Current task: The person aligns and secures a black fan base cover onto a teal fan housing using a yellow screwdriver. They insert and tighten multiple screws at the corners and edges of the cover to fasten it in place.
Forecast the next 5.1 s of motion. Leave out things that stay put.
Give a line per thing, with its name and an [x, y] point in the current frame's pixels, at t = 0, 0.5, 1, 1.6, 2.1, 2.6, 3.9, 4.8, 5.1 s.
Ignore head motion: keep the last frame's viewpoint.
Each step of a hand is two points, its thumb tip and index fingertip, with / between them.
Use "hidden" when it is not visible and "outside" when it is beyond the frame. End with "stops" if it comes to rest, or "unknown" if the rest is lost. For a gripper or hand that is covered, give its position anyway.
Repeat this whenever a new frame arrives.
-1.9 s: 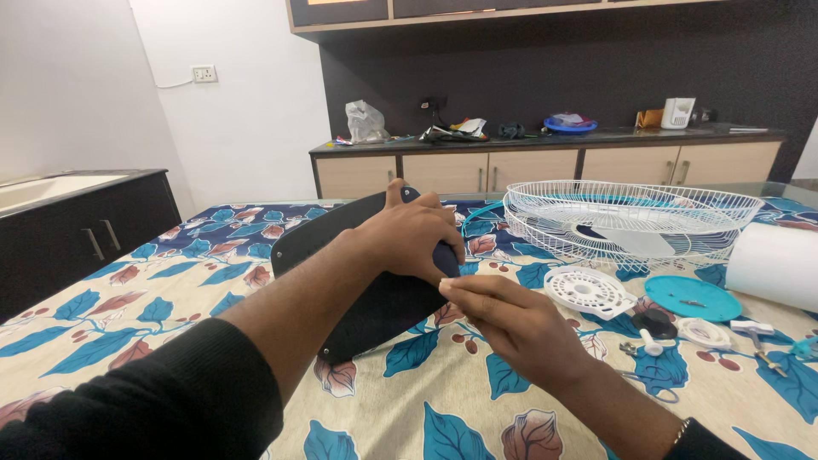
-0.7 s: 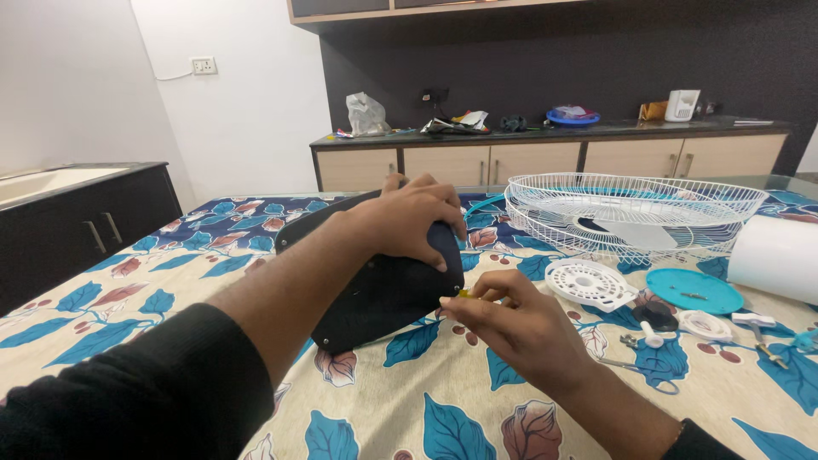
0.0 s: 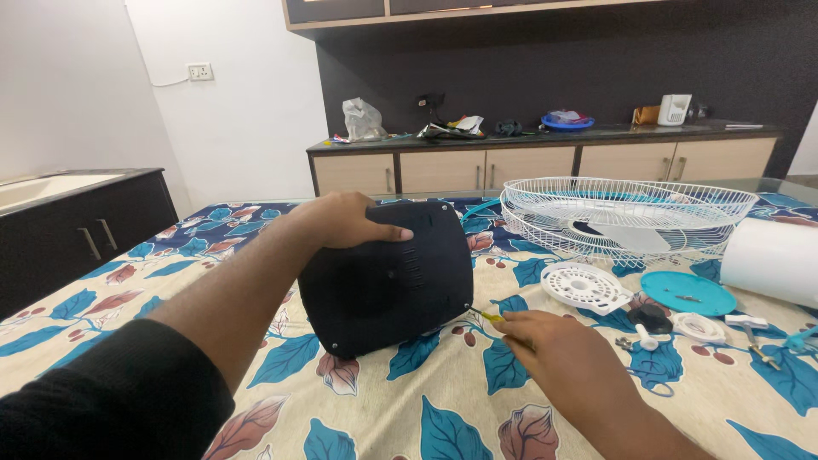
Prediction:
yellow screwdriver: [498, 322] [500, 317] [498, 310] [488, 309] [487, 310] [507, 326] [492, 304] [513, 319] [497, 315]
left hand: [406, 240]/[364, 221] [422, 239]/[374, 227] [421, 241]/[376, 227] [413, 240]/[368, 224] [423, 243]/[378, 228] stops
right hand: [502, 341]/[494, 321] [502, 321]/[504, 329] [504, 322]/[514, 324] [491, 311]/[484, 306] [506, 324]/[504, 309] [487, 319]/[482, 322] [501, 314]/[491, 298] [490, 303]/[478, 319] [496, 310]/[488, 321]

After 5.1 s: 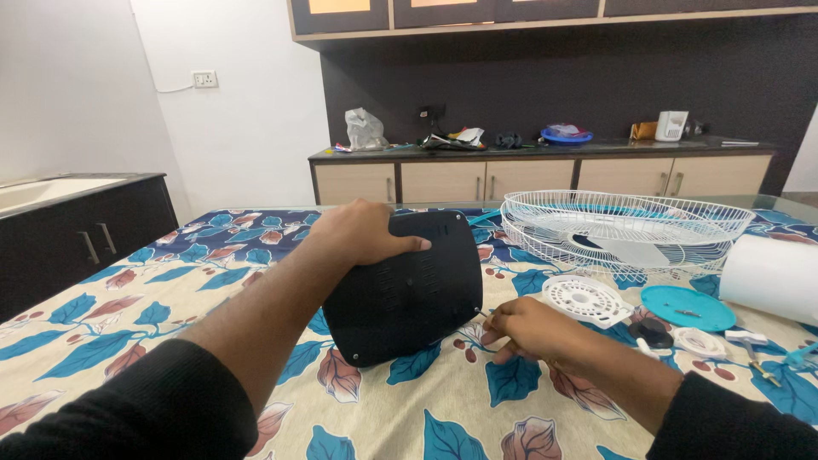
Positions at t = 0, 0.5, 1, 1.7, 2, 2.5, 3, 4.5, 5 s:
yellow screwdriver: [498, 323] [505, 328] [511, 332] [487, 311] [508, 333] [488, 317] [507, 328] [512, 332] [499, 310]
right hand: [497, 319]/[490, 329] [503, 325]/[504, 316] [500, 320]/[494, 325] [501, 321]/[501, 308] [494, 311]/[485, 321] [493, 319]/[493, 316] [484, 310]/[480, 330] [480, 324]/[480, 335] [487, 306]/[491, 306]

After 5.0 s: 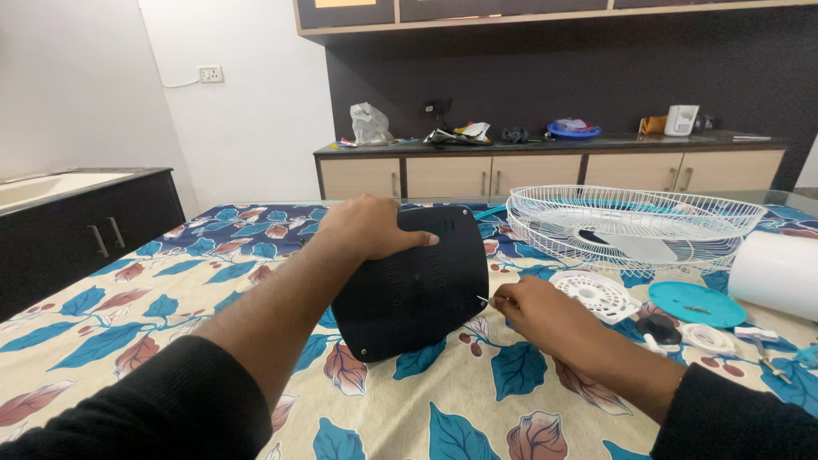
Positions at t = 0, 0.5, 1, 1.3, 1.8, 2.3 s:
yellow screwdriver: [505, 307] [523, 343] [536, 312] [508, 316] [516, 327] [515, 332]
left hand: [433, 246]/[386, 233] [433, 246]/[384, 235] [416, 243]/[383, 219] [421, 254]/[417, 201] [432, 250]/[424, 208] [434, 249]/[423, 209]
right hand: [494, 302]/[497, 302] [504, 362]/[523, 353] [547, 332]/[525, 285] [508, 326]/[498, 305] [510, 337]/[505, 310] [512, 343]/[499, 314]

